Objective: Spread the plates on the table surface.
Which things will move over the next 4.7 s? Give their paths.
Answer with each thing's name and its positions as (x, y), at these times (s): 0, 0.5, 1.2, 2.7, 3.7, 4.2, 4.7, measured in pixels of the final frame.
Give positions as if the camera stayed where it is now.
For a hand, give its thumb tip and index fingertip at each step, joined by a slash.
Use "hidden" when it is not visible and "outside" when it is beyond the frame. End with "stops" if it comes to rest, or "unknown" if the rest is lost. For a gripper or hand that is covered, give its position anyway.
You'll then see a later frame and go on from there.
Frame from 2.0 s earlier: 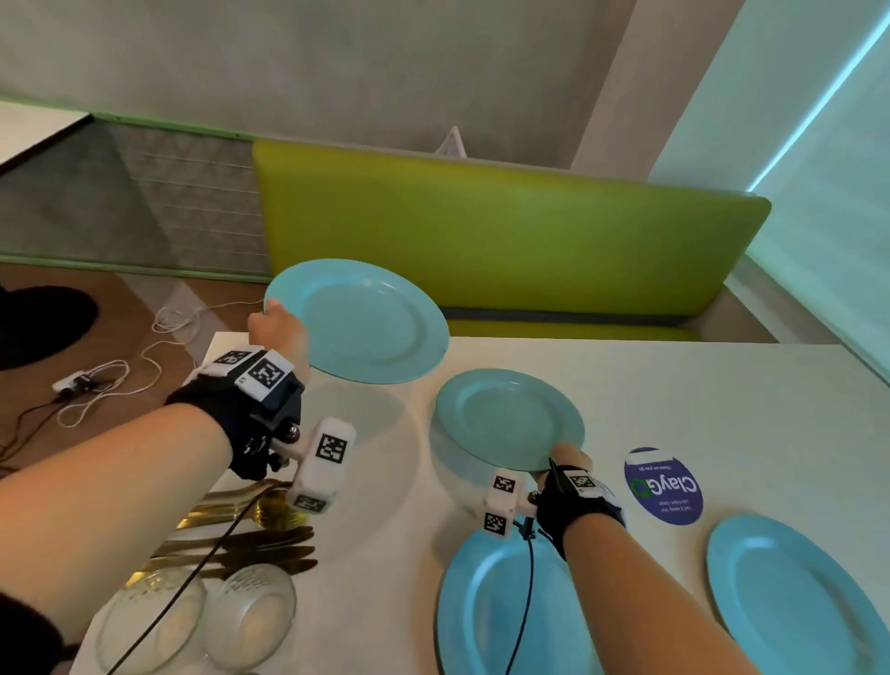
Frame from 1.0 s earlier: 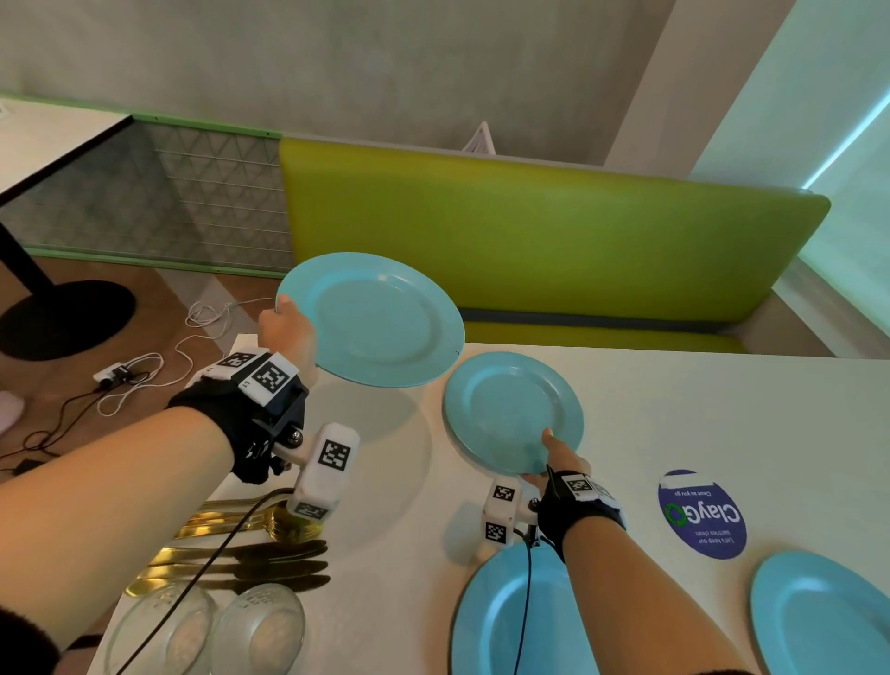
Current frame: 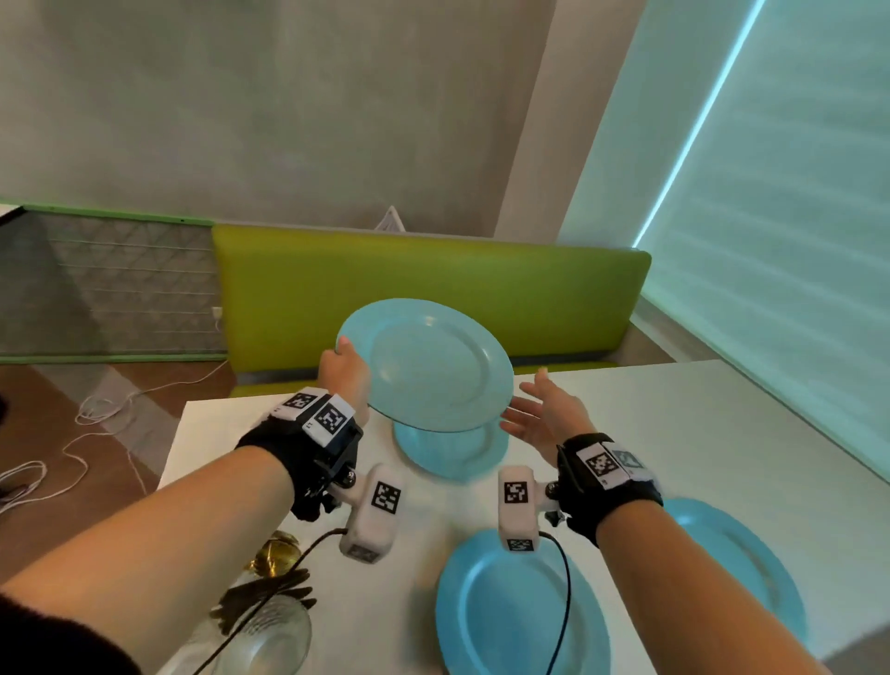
light blue plate: (426, 363) (547, 425) (646, 433) (618, 422) (617, 414) stops
left hand: (337, 338)/(343, 354) (467, 375)/(482, 400) (470, 377)/(460, 391) (456, 371)/(450, 383) (456, 375)/(451, 386) stops
right hand: (537, 372)/(517, 389) (629, 448)/(615, 443) (668, 451)/(665, 459) (637, 436)/(639, 450) (633, 420)/(634, 434) stops

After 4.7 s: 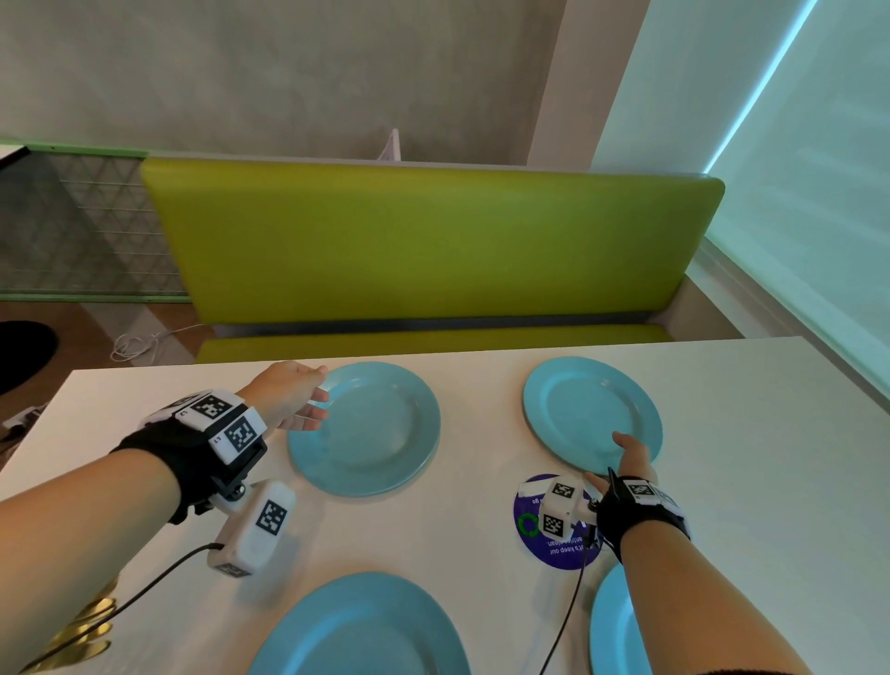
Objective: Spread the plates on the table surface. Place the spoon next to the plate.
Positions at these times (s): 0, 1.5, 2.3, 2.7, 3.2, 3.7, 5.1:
bunch of gold cutlery: (97, 610) (97, 610) (97, 610) (91, 554) (92, 514) (53, 407) (376, 560)
left hand: (325, 366)/(323, 379) (52, 293)/(73, 305) outside/(44, 530) (5, 590)/(12, 572) (17, 549)/(34, 534) outside (371, 600)/(362, 614)
right hand: (609, 433)/(614, 449) (541, 539)/(533, 552) (260, 649)/(256, 662) outside outside (187, 659)/outside outside

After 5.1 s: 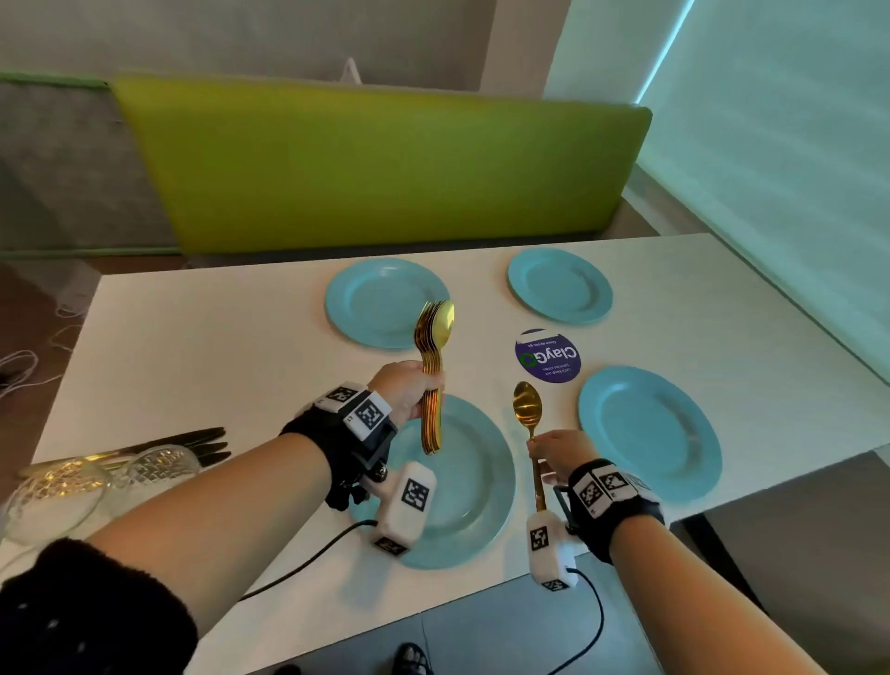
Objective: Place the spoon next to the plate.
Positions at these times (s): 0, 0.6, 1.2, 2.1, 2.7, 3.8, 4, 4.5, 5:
bunch of gold cutlery: (432, 370) (417, 365) (417, 363) (426, 373) (469, 373) (495, 334) (503, 330) (523, 332) (539, 332)
gold spoon: (533, 443) (510, 444) (508, 448) (508, 447) (502, 452) stops
gold spoon: hidden hidden hidden hidden hidden (700, 400) (702, 402) (680, 409) (670, 411)
left hand: (443, 377)/(442, 380) (426, 374)/(426, 374) (428, 373)/(427, 373) (433, 379)/(431, 380) (478, 382)/(480, 383) (487, 350)/(487, 349) (493, 345)/(493, 343) (510, 346)/(510, 345) (527, 346)/(526, 343)
right hand: (533, 448)/(528, 450) (518, 448)/(513, 457) (516, 450)/(510, 457) (515, 449)/(517, 453) (481, 366)/(481, 383) (707, 396)/(722, 410) (717, 401)/(733, 411) (711, 406)/(719, 419) (707, 409)/(718, 419)

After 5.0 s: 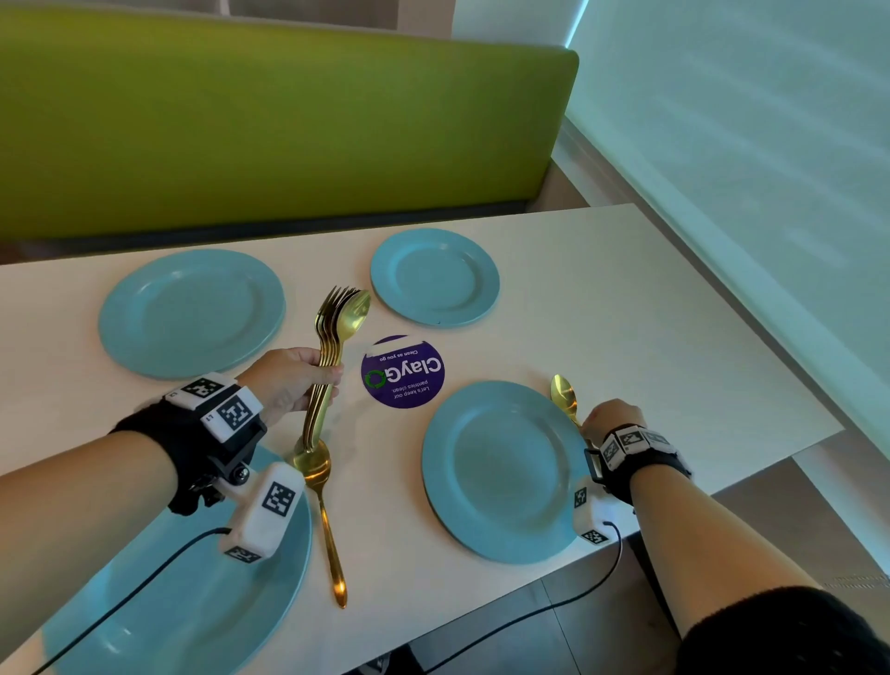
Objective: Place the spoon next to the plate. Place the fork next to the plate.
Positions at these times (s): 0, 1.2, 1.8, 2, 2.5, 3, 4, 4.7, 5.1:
bunch of gold cutlery: (328, 365) (275, 375) (210, 386) (229, 363) (233, 307) (235, 308) (249, 310) (243, 317) (210, 329)
gold spoon: (573, 415) (591, 419) stops
gold spoon: hidden hidden (208, 420) (238, 395) (464, 243) (494, 257) (494, 263) (498, 272) (498, 272)
left hand: (344, 371)/(342, 368) (291, 395)/(287, 399) (226, 406)/(217, 416) (242, 372)/(236, 383) (247, 311)/(250, 322) (241, 314)/(245, 319) (257, 315)/(260, 319) (267, 329)/(260, 334) (237, 345)/(229, 350)
right hand: (592, 427)/(599, 443) (312, 381)/(314, 372) (245, 401)/(235, 402) (279, 371)/(267, 379) (477, 250)/(482, 257) (503, 279)/(504, 286) (502, 266)/(515, 280) (269, 315)/(266, 314) (236, 333)/(233, 335)

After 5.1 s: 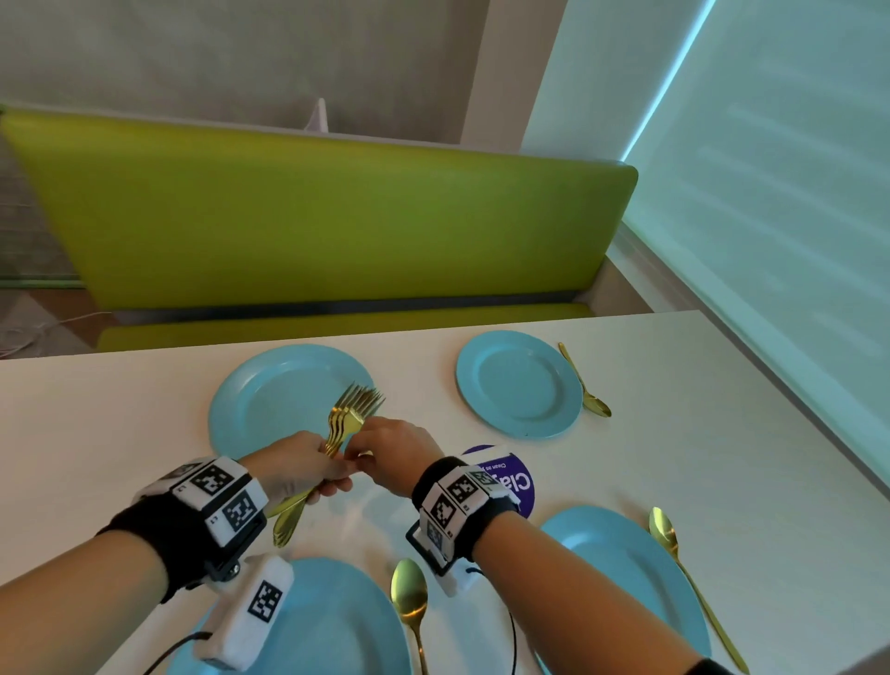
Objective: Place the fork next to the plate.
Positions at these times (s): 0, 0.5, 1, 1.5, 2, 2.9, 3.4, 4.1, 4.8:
bunch of gold cutlery: (331, 448) (272, 413) (274, 413) (269, 411) (278, 412) (310, 413) (286, 407) (295, 411) (295, 418)
gold spoon: (317, 483) (397, 402) (383, 402) (376, 400) stops
gold fork: hidden hidden hidden hidden hidden (329, 435) (438, 385) (442, 382) (448, 381)
left hand: (353, 465)/(348, 473) (276, 419)/(284, 427) (279, 419)/(288, 423) (275, 412)/(283, 416) (279, 418)/(290, 419) (324, 409)/(325, 416) (295, 400)/(300, 405) (301, 406)/(309, 410) (301, 412)/(309, 416)
right hand: (353, 452)/(346, 451) (403, 404)/(404, 407) (384, 400)/(392, 399) (384, 397)/(387, 407) (381, 385)/(385, 401) (349, 416)/(346, 418) (437, 387)/(455, 400) (443, 390)/(455, 390) (442, 384)/(460, 394)

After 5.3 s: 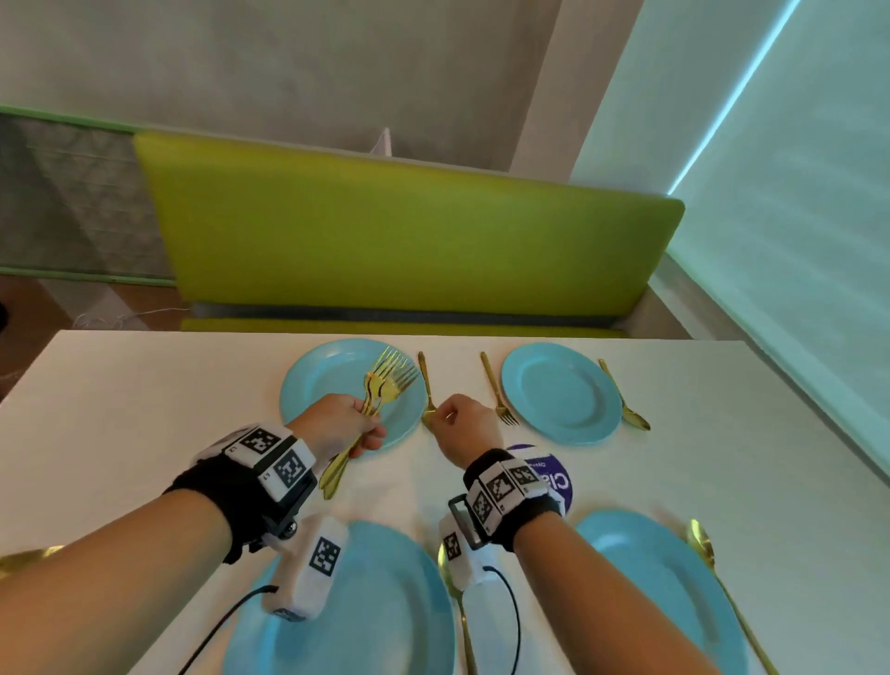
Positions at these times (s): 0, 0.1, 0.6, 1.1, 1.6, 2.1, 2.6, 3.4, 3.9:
bunch of gold cutlery: (366, 415) (347, 437) (206, 511) (130, 413) (116, 390) (142, 382) (148, 387) (172, 388) (224, 477)
gold fork: hidden hidden (197, 555) (280, 430) (267, 415) (262, 401) (273, 396) (239, 393) (239, 393)
left hand: (373, 417)/(377, 423) (356, 443)/(362, 449) (202, 546)/(221, 560) (124, 407)/(149, 415) (126, 382)/(135, 396) (148, 374)/(161, 384) (155, 379)/(166, 388) (183, 384)/(187, 390) (241, 492)/(231, 479)
right hand: (428, 416)/(432, 418) (386, 439)/(393, 434) (234, 531)/(230, 517) (287, 437)/(291, 438) (258, 413)/(278, 410) (262, 407)/(271, 409) (273, 399)/(288, 400) (245, 381)/(259, 402) (246, 452)/(227, 497)

